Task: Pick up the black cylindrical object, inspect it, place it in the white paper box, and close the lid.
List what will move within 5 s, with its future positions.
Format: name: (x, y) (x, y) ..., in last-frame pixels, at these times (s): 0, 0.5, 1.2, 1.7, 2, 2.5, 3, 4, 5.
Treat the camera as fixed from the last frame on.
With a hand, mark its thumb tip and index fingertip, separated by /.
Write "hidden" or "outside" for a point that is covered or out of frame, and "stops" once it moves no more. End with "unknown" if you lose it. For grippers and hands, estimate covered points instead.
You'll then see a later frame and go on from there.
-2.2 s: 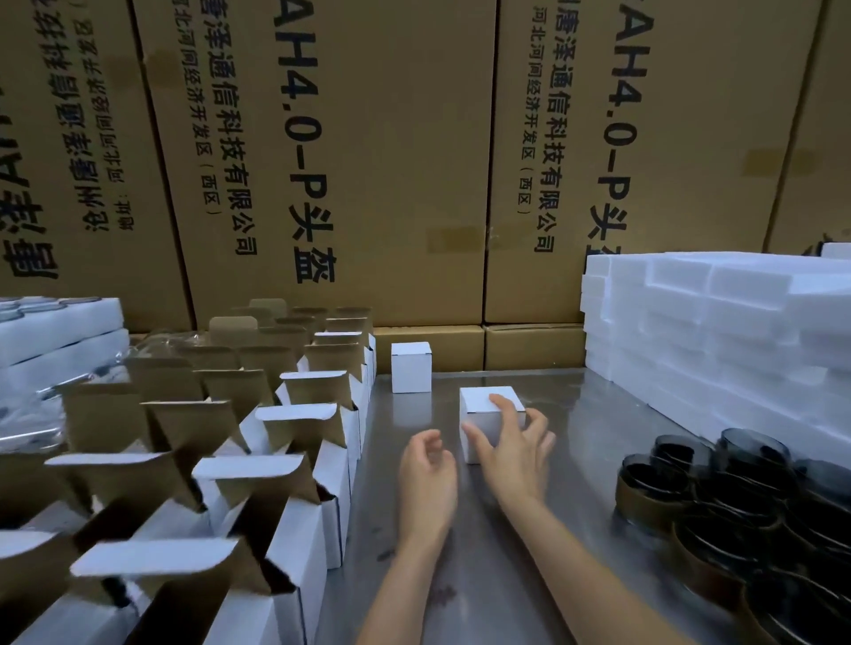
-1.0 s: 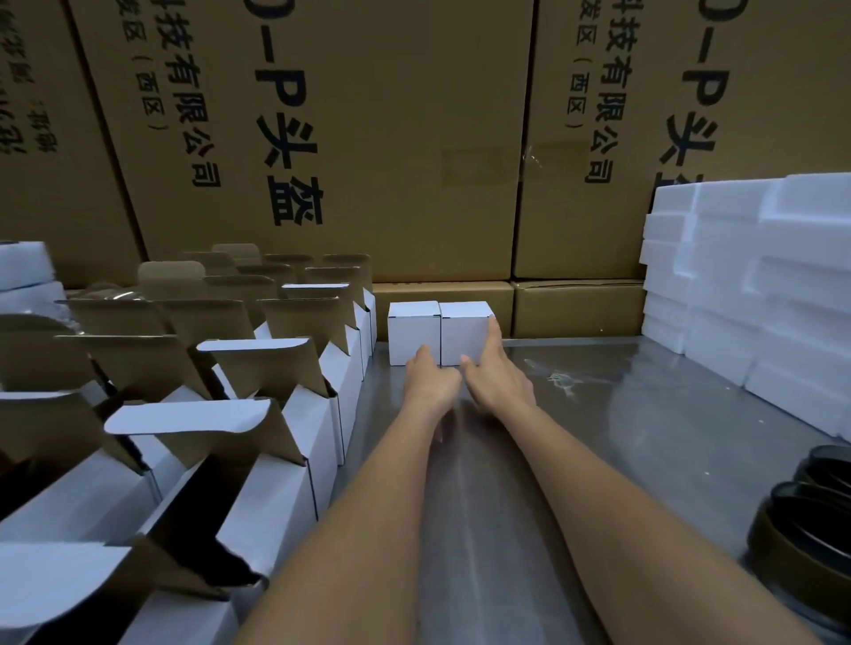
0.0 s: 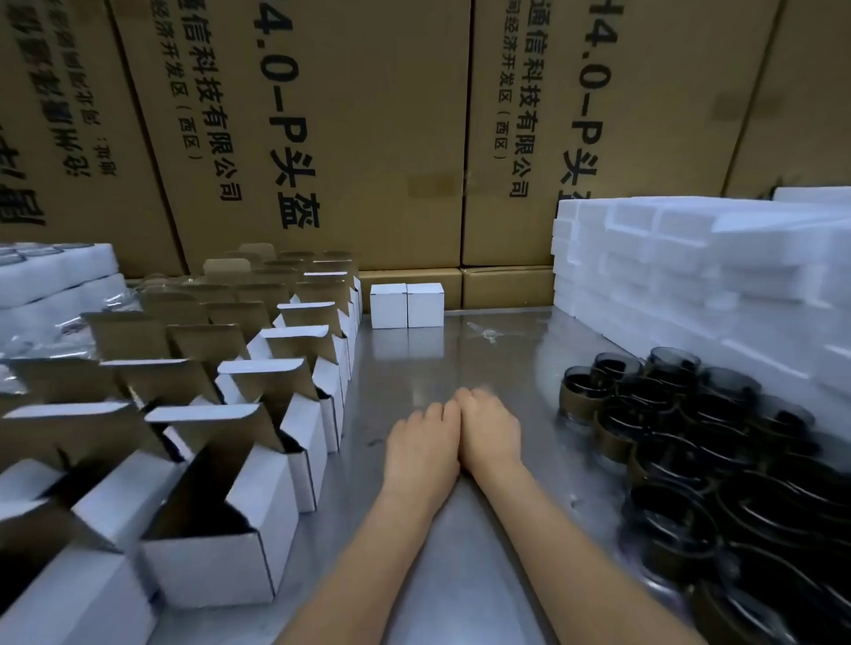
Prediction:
black glass cylinder with brown band: (622, 430) (622, 430) (439, 461) (448, 449) (443, 452) (441, 463) (449, 441) (443, 452) (443, 455)
left hand: (441, 482)/(447, 456) (447, 474)/(443, 476) (453, 495)/(444, 441) (461, 495)/(422, 438) (450, 494)/(434, 420) (447, 496)/(431, 433) (462, 479)/(431, 397) (449, 497)/(430, 423) (455, 484)/(421, 419)
right hand: (464, 405)/(460, 403) (520, 425)/(542, 398) (440, 442)/(425, 419) (430, 482)/(463, 434) (451, 497)/(448, 420) (453, 497)/(442, 431) (463, 438)/(459, 428) (455, 497)/(456, 426) (440, 485)/(452, 408)

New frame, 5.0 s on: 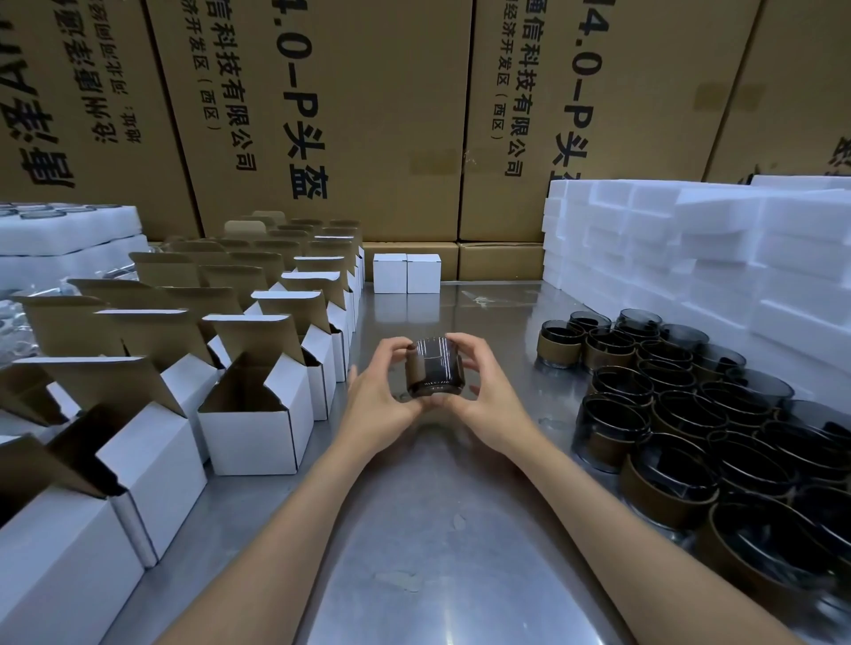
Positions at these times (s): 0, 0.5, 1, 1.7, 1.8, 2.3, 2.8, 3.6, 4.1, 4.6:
black glass cylinder with brown band: (433, 367) (435, 370) (435, 369) (443, 376) (443, 381) (440, 392) (441, 404) stops
small white paper box: (257, 414) (257, 414) (257, 414) (257, 414) (257, 414) (257, 414) (257, 414) (439, 302) (429, 339) (429, 372)
left hand: (443, 396)/(416, 344) (443, 398)/(423, 342) (439, 397)/(424, 339) (426, 409)/(432, 347) (424, 415)/(435, 351) (408, 415)/(434, 366) unknown
right hand: (430, 396)/(442, 336) (429, 401)/(449, 346) (428, 399)/(452, 344) (425, 406)/(452, 359) (426, 412)/(454, 369) (418, 423)/(447, 387) (262, 420)/(307, 310) (438, 320)/(479, 252) (434, 364)/(455, 298) (471, 341)/(465, 326)

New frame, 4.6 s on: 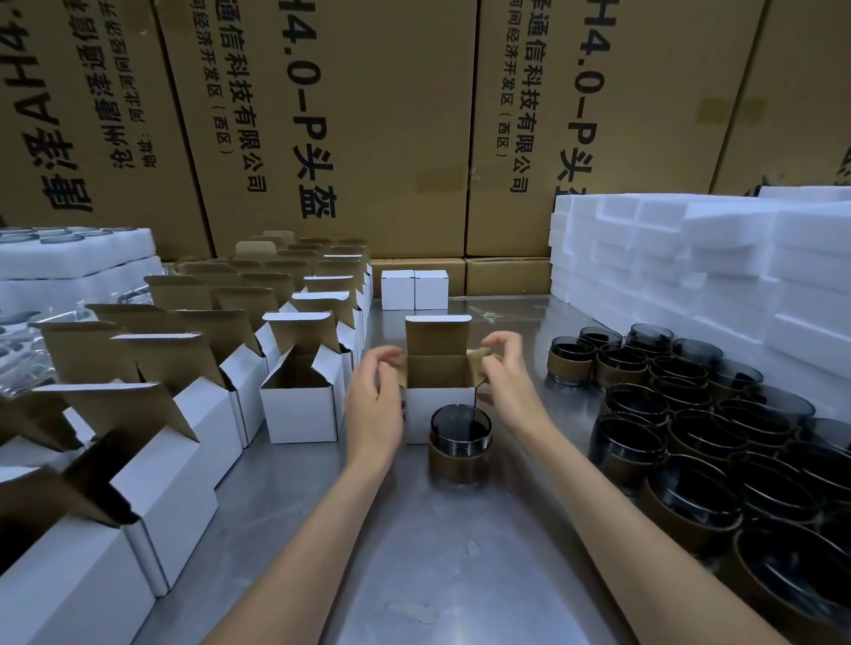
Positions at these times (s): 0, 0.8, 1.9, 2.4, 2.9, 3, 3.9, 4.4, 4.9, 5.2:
black glass cylinder with brown band: (460, 444) (460, 444) (443, 341) (445, 377) (445, 377) (445, 377) hidden hidden hidden hidden
small white paper box: (439, 391) (441, 390) (445, 396) (447, 395) (444, 400) (445, 401) (447, 405) (445, 405) (451, 381) (468, 321)
left hand: (382, 360)/(401, 348) (385, 366)/(410, 369) (407, 365)/(411, 337) (404, 356)/(401, 323) (419, 372)/(436, 364) (420, 373)/(437, 365) (444, 373)/(441, 352) (433, 381)/(446, 369) (414, 335)/(431, 337) (421, 310)/(438, 312)
right hand: (481, 360)/(475, 345) (468, 350)/(454, 344) (433, 352)/(436, 341) (464, 322)/(444, 325) (460, 374)/(467, 341) (461, 376)/(467, 337) (463, 364)/(465, 356) (452, 388)/(463, 362) (425, 384)/(459, 343) (444, 324)/(476, 301)

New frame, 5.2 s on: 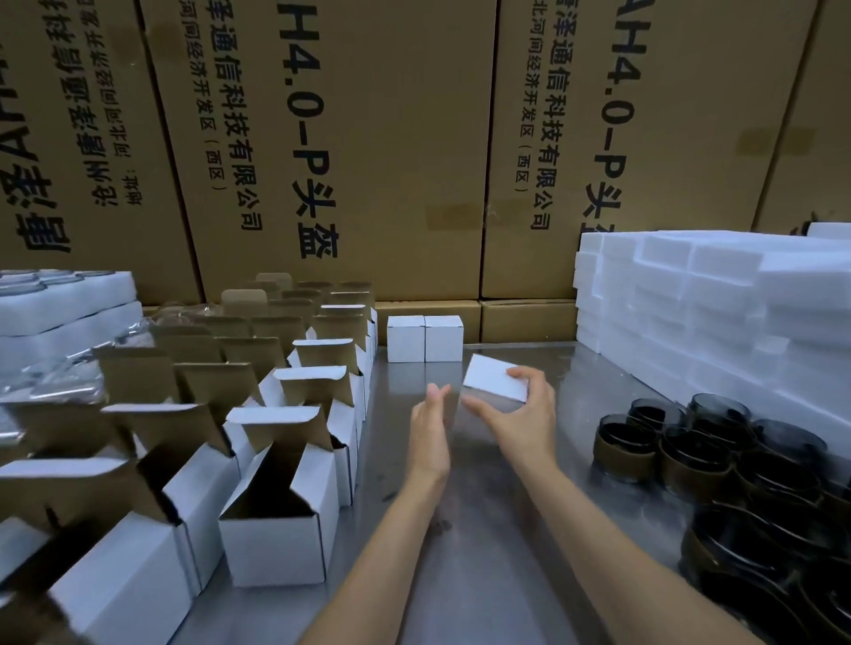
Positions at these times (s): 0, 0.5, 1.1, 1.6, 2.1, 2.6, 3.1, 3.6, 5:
small white paper box: (493, 394) (500, 340) (484, 339) stops
black glass cylinder with brown band: (625, 448) (625, 448) (625, 448) (625, 448) (625, 448) (625, 448) (616, 442) (448, 516) (454, 513)
left hand: (436, 384)/(456, 382) (439, 374)/(423, 355) (435, 372)/(425, 355) (437, 372)/(426, 355) (443, 374)/(436, 360) (470, 465)/(488, 455) (458, 532)/(484, 534) (461, 551)/(430, 470) (441, 559)/(443, 465)
right hand: (464, 398)/(503, 370) (481, 336)/(509, 318) (497, 347)/(512, 335) (476, 342)/(475, 317) (474, 361)/(491, 341) (501, 424)/(496, 404) (562, 460)/(587, 433) (458, 524)/(445, 505) (449, 562)/(473, 488)

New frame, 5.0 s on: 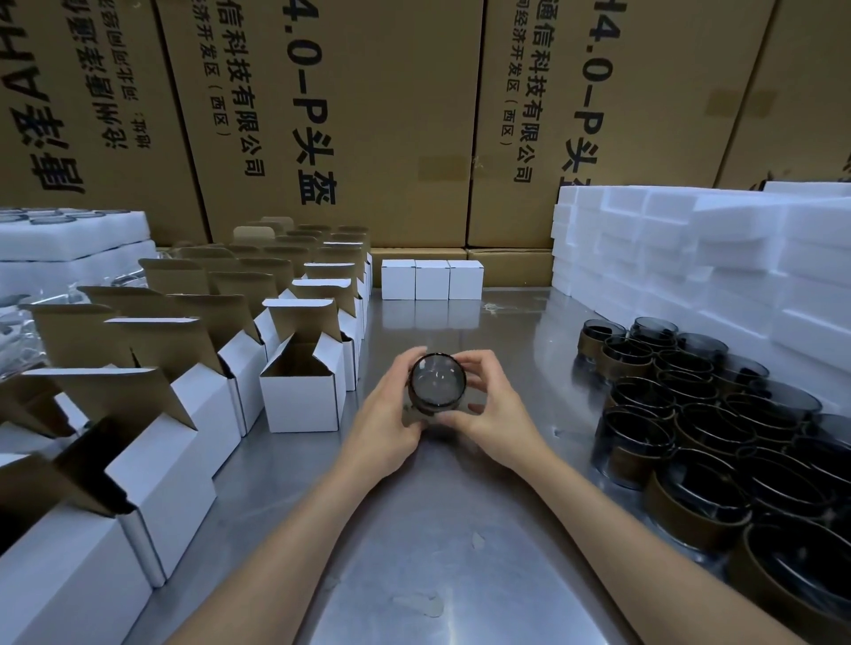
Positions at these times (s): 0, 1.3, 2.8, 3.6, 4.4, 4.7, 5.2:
black glass cylinder with brown band: (436, 382) (433, 387) (442, 385) (442, 381) (446, 387) (448, 403) (453, 410)
left hand: (426, 418)/(428, 348) (440, 390)/(430, 359) (446, 414)/(433, 356) (442, 414)/(430, 348) (440, 417)/(427, 362) (424, 427)/(434, 377) (382, 375)/(375, 329)
right hand: (432, 415)/(450, 363) (442, 405)/(439, 377) (435, 412)/(445, 352) (433, 410)/(453, 353) (428, 414)/(441, 350) (432, 416)/(449, 366) (433, 406)/(443, 370)

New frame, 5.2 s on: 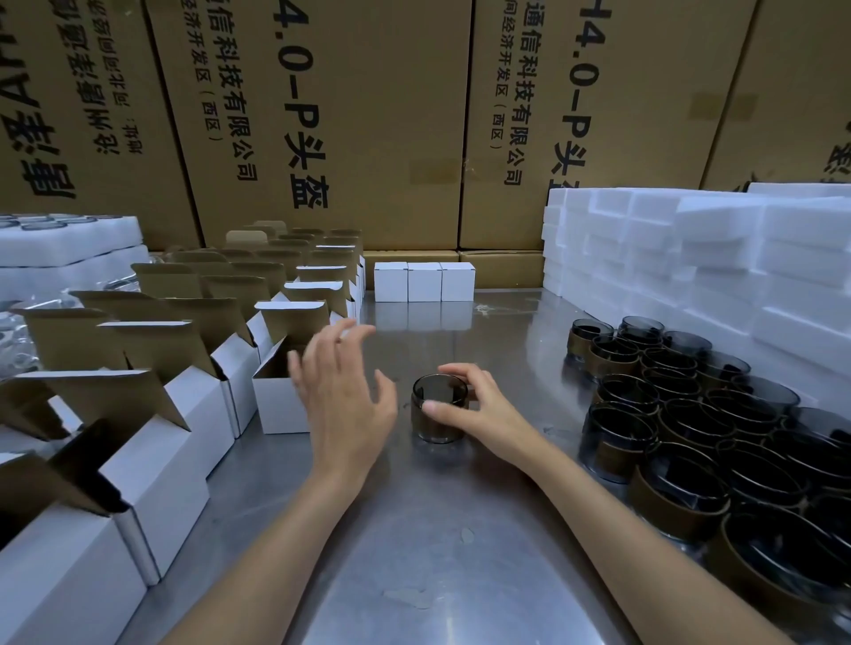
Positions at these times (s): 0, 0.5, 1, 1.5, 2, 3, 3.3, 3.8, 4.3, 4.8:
black glass cylinder with brown band: (439, 407) (428, 423) (453, 439) (453, 439) (453, 439) (453, 439) (453, 439) (454, 454) (447, 344) (442, 379)
small white paper box: (286, 380) (328, 370) (392, 360) (411, 373) (425, 387) (443, 389) (446, 389) (444, 373) (445, 397) (444, 396)
left hand: (373, 375)/(366, 330) (358, 382)/(345, 339) (423, 363)/(423, 338) (403, 359)/(370, 325) (376, 358)/(364, 330) (397, 364)/(412, 361) (396, 364)/(413, 357) (402, 362)/(412, 334) (396, 360)/(407, 326) (389, 356)/(392, 323)
right hand: (424, 405)/(434, 370) (440, 376)/(431, 399) (431, 372)/(442, 344) (427, 369)/(444, 348) (472, 352)/(467, 341) (478, 353)/(456, 339) (479, 329)/(467, 322) (420, 453)/(441, 447) (438, 343)/(439, 338) (490, 314)/(464, 314)

